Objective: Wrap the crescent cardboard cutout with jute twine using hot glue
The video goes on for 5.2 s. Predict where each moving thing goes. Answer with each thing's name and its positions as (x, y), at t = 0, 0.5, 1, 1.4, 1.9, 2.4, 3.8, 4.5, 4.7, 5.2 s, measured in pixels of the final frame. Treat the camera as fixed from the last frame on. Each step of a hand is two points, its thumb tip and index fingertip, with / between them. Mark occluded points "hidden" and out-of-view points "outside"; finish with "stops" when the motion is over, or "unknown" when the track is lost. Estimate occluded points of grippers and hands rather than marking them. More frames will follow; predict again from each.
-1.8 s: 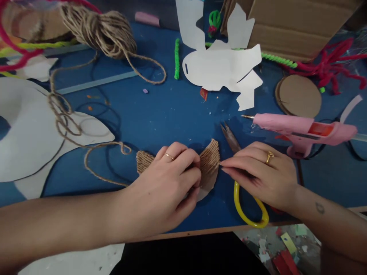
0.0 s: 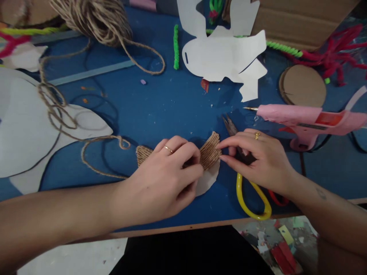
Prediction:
twine-covered crescent cardboard cutout: (204, 168) (204, 165) (204, 164) (205, 163) (205, 163) (205, 166) (200, 175) stops
jute twine strand: (130, 178) (130, 178) (129, 178) (130, 178) (130, 178) (126, 182) (104, 188) stops
left hand: (194, 175)/(191, 181) (192, 176)/(212, 171) (195, 176)/(214, 167) (193, 176)/(214, 167) (194, 177)/(214, 167) (195, 178)/(212, 171) (189, 187)/(201, 182) (187, 186)/(202, 181) (188, 187)/(201, 182) (187, 187)/(199, 183)
right hand: (222, 154)/(218, 149) (223, 153)/(218, 148) (225, 153)/(218, 148) (226, 151)/(219, 149) (224, 153)/(218, 148) (222, 157)/(219, 149) (209, 168)/(212, 162) stops

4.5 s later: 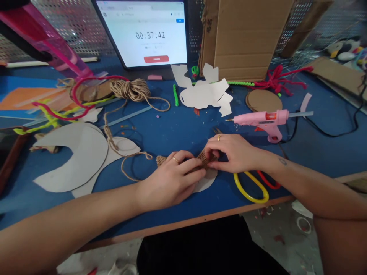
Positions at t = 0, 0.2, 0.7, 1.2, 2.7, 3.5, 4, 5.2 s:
twine-covered crescent cardboard cutout: (204, 169) (204, 170) (203, 170) (201, 174) (192, 171) (190, 172) stops
pink hot glue gun: (264, 121) (264, 121) (264, 121) (264, 121) (264, 121) (295, 132) (239, 213) (232, 212)
jute twine strand: (141, 181) (141, 181) (140, 182) (134, 182) (188, 151) stops
left hand: (196, 179)/(206, 173) (196, 179)/(205, 174) (196, 179)/(204, 175) (193, 182)/(201, 177) (188, 152)/(187, 154) stops
right hand: (209, 164)/(211, 160) (208, 164)/(210, 159) (208, 165)/(210, 160) (207, 166)/(210, 159) (245, 164)/(243, 165) (273, 141)/(273, 139) (247, 203)/(239, 192) (245, 200)/(241, 196)

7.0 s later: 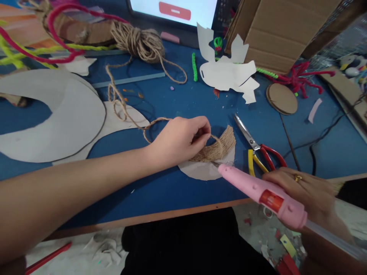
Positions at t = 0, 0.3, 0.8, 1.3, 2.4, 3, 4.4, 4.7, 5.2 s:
pink hot glue gun: (265, 196) (253, 190) (258, 186) (274, 187) hidden (257, 96) stops
jute twine strand: (211, 134) (211, 135) (211, 135) (211, 135) (211, 136) (213, 143) hidden (193, 163) (193, 163)
left hand: (205, 136)/(207, 139) (204, 136)/(207, 139) (204, 136)/(207, 139) (205, 135)/(206, 139) (209, 137)/(207, 140) (207, 143)/(207, 145) unknown
right hand: (267, 185)/(264, 186) (253, 183)/(253, 181) (258, 181)/(256, 179) (269, 181)/(274, 184) unknown

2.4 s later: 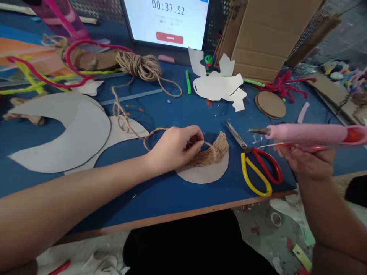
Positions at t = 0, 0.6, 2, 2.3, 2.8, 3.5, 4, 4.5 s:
jute twine strand: (204, 142) (205, 148) hidden (189, 167) stops

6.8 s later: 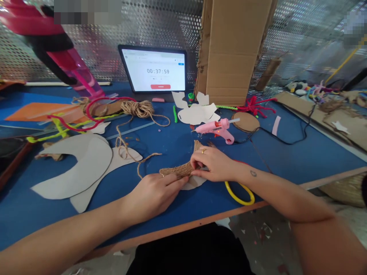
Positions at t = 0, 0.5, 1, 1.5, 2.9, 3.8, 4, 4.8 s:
twine-covered crescent cardboard cutout: (187, 170) (188, 170) (188, 170) (190, 170) (195, 166) (193, 167) stops
pink hot glue gun: (216, 128) (216, 128) (216, 128) (216, 128) (219, 128) (246, 137) (232, 114) (228, 159)
jute twine strand: (178, 176) (178, 175) (179, 175) (180, 173) (186, 169) (189, 163) stops
left hand: (181, 187)/(190, 180) (181, 185)/(190, 180) (181, 185)/(192, 180) (183, 183)/(191, 177) (186, 170)/(187, 171) (189, 166)/(189, 171) stops
right hand: (192, 175)/(198, 169) (192, 174)/(197, 168) (192, 173)/(197, 168) (194, 172)/(198, 168) (220, 137)/(222, 136) (249, 147)/(240, 154) (229, 120)/(222, 126) unknown

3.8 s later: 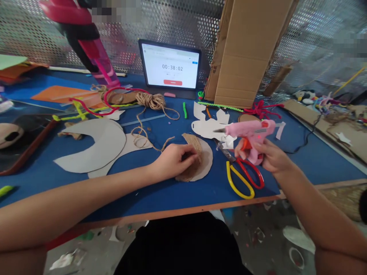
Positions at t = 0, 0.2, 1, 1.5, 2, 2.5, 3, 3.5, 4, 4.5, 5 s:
pink hot glue gun: (252, 132) (240, 112) (234, 153) (229, 183) (231, 186) (231, 186) (232, 184) (232, 193) (233, 194) (234, 176) (230, 180)
right hand: (254, 141)/(244, 149) (237, 118)/(229, 123) unknown

